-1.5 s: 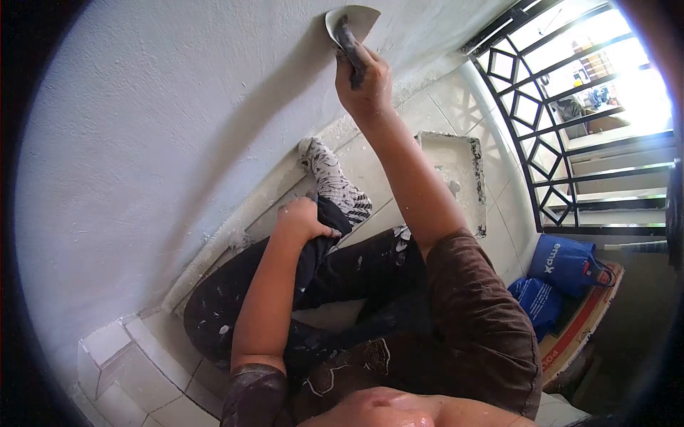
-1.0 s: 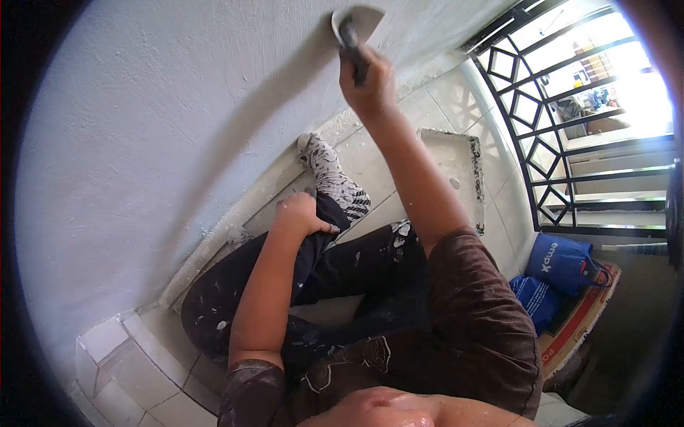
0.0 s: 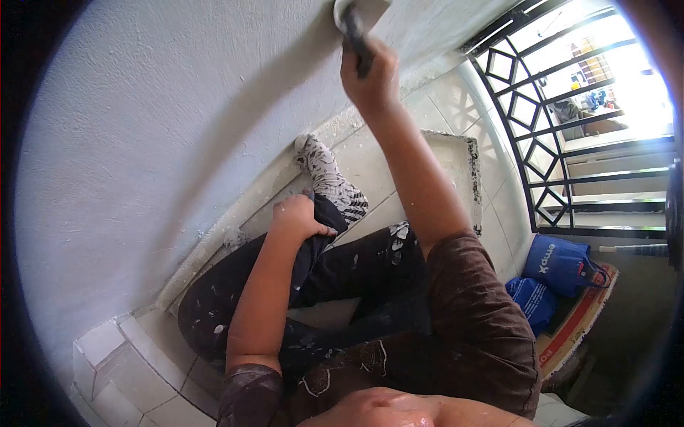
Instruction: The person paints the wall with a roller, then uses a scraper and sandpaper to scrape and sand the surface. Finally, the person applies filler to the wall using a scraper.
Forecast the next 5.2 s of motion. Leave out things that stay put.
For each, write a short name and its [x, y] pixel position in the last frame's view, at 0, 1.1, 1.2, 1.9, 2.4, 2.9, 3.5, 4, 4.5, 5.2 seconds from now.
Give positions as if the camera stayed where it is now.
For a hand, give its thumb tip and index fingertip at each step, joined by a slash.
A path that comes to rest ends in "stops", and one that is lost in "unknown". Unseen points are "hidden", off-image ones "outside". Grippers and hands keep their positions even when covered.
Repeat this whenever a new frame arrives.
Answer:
metal scraper with dark handle: [357, 29] [363, 17] [352, 40] [352, 31] [341, 60] [363, 17] [345, 147] [346, 155] [342, 154] [340, 138]
left hand: [330, 235]/[302, 206] [332, 236]/[302, 210] [331, 235]/[302, 210] [332, 235]/[302, 208] [330, 236]/[305, 206] [329, 237]/[306, 203] [332, 233]/[308, 200] [336, 134]/[338, 106] [278, 192]/[285, 176] outside
right hand: [345, 41]/[345, 30] [348, 33]/[347, 32] [340, 51]/[339, 38] [350, 45]/[348, 24] [347, 77]/[334, 50] [341, 36]/[340, 32] [347, 161]/[351, 157] [357, 172]/[349, 165] [353, 175]/[346, 168] [346, 154]/[341, 148]

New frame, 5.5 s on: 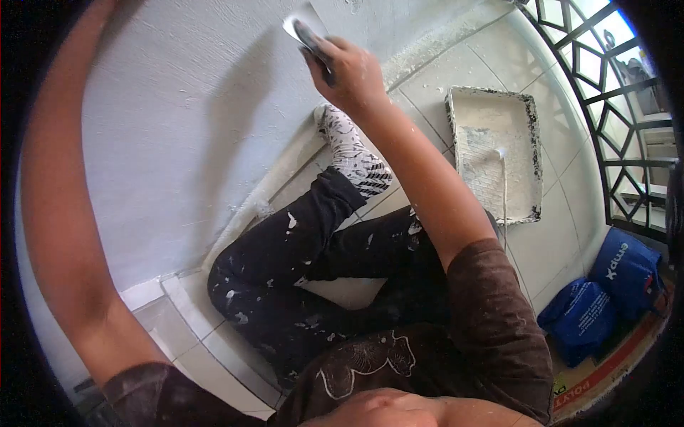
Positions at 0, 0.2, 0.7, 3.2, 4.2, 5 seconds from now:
metal scraper with dark handle: [311, 37] [300, 32] [303, 49] hidden [305, 52] [313, 57]
right hand: [310, 57]/[303, 33] [299, 48]/[290, 30] [309, 65]/[302, 52] unknown

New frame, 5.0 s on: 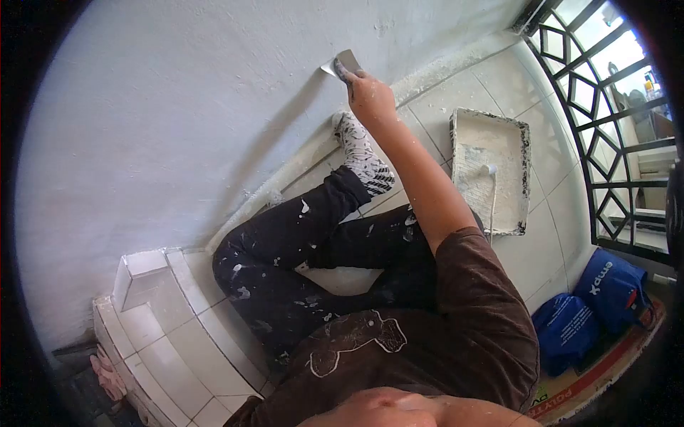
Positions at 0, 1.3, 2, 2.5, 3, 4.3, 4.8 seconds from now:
metal scraper with dark handle: [344, 69] [339, 60] [319, 67] [322, 67] [325, 68] [352, 12] [337, 16]
right hand: [350, 83]/[339, 68] [341, 75]/[331, 53] [320, 83]/[311, 63] [321, 82]/[316, 67] [322, 80]/[320, 69] [346, 29]/[346, 19] [329, 27]/[330, 17]

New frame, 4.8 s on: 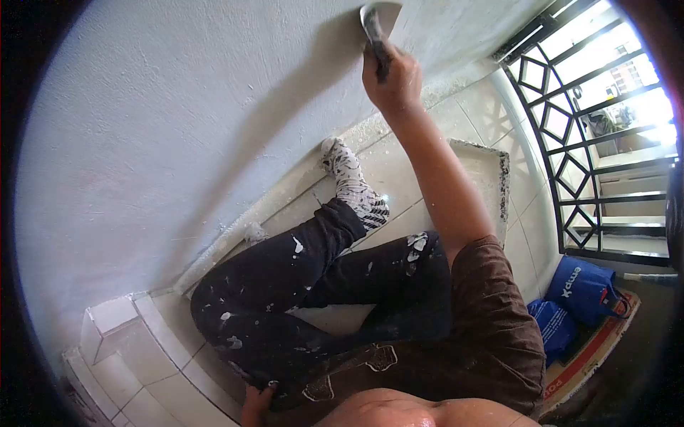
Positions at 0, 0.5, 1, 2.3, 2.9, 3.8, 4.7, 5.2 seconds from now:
metal scraper with dark handle: [378, 33] [371, 53] [370, 54] [396, 180] [406, 187] [432, 277] [286, 138] [275, 112]
left hand: [276, 386]/[264, 368] [275, 386]/[263, 370] [276, 385]/[264, 367] [274, 385]/[260, 369] [278, 386]/[261, 373] outside/[254, 426] [166, 297]/[138, 271] [162, 220]/[160, 212]
right hand: [367, 44]/[369, 33] [360, 68]/[362, 64] [363, 70]/[363, 58] [393, 192]/[394, 190] [402, 198]/[404, 192] [433, 278]/[427, 266] [283, 167]/[285, 141] [277, 130]/[267, 106]

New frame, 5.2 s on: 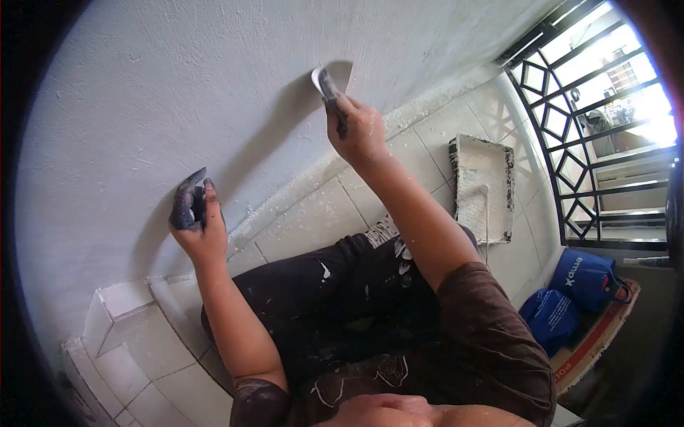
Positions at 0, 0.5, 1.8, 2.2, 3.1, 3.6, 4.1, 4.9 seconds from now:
metal scraper with dark handle: [332, 91] [338, 61] [339, 67] [326, 92] [344, 76] [406, 49] [341, 87] [323, 133]
left hand: [208, 184]/[206, 177] [205, 186]/[204, 180] [206, 188]/[205, 183] [207, 186]/[208, 179] [211, 186]/[209, 177] [262, 203]/[240, 166] [313, 238]/[302, 210] [311, 233]/[286, 223]
right hand: [332, 108]/[326, 85] [330, 85]/[328, 78] [328, 95]/[326, 95] [323, 109]/[319, 95] [333, 94]/[332, 74] [381, 56]/[378, 46] [336, 102]/[334, 81] [318, 144]/[311, 129]

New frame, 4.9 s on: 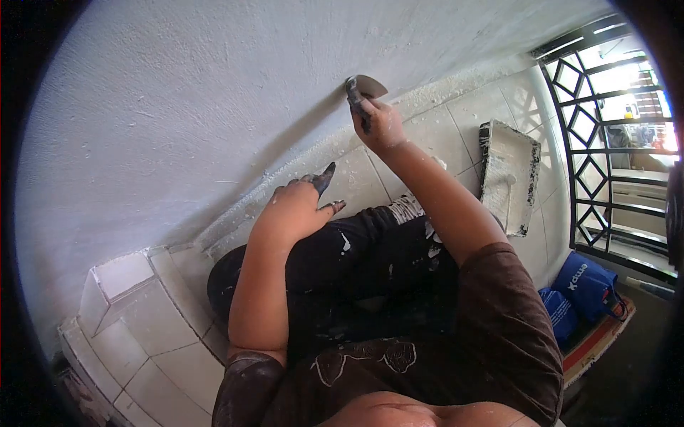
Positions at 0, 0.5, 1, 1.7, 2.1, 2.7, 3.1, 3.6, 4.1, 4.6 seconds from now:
metal scraper with dark handle: [362, 97] [366, 99] [352, 123] [356, 149] [384, 193] [370, 173] [370, 174] [370, 176] [358, 174] [252, 221]
left hand: [342, 207]/[312, 193] [338, 202]/[308, 191] [335, 201]/[314, 181] [328, 198]/[301, 188] [310, 190]/[290, 190] [303, 193]/[272, 174] [302, 194]/[272, 177] [290, 204]/[258, 192] [254, 211]/[233, 198] [246, 242]/[236, 232]
right hand: [355, 109]/[350, 91] [362, 117]/[350, 91] [364, 134]/[344, 120] [369, 158]/[363, 150] [385, 200]/[385, 189] [379, 181]/[378, 170] [377, 186]/[380, 170] [375, 183]/[379, 170] [360, 183]/[355, 163] [246, 205]/[251, 195]

